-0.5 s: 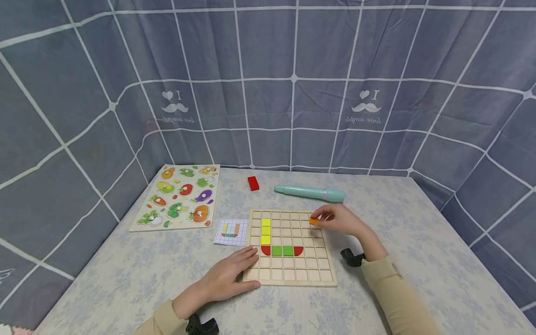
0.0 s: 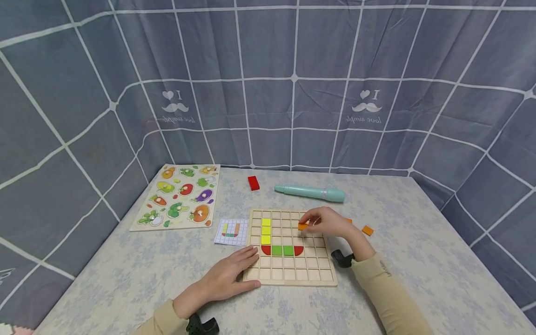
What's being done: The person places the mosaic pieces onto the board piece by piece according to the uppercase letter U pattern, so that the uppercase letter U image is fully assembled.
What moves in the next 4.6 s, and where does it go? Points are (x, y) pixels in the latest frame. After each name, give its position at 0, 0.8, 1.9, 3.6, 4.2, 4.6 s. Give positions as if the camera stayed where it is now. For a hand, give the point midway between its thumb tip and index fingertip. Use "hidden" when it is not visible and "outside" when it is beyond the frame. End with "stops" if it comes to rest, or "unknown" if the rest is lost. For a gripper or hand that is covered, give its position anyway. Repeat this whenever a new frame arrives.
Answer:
orange square mosaic tile: (302, 226) (298, 240) stops
right hand: (298, 228) (294, 241) (302, 232) (339, 216) (340, 220) (340, 221)

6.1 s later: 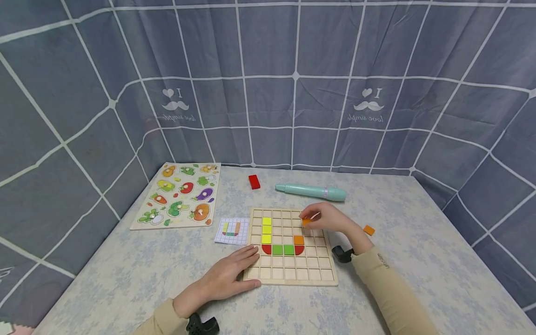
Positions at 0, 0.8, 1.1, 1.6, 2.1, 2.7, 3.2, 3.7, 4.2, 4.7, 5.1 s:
orange square mosaic tile: (306, 221) (298, 230) stops
orange square mosaic tile: (369, 230) (369, 230) (369, 230) (369, 230) (369, 230) (369, 230) (369, 230) (368, 229) (368, 228) (366, 227) (358, 222)
right hand: (299, 223) (290, 232) (291, 230) (305, 222) (327, 211) (356, 215) (361, 222) (364, 225) (364, 228) (362, 227) (355, 221)

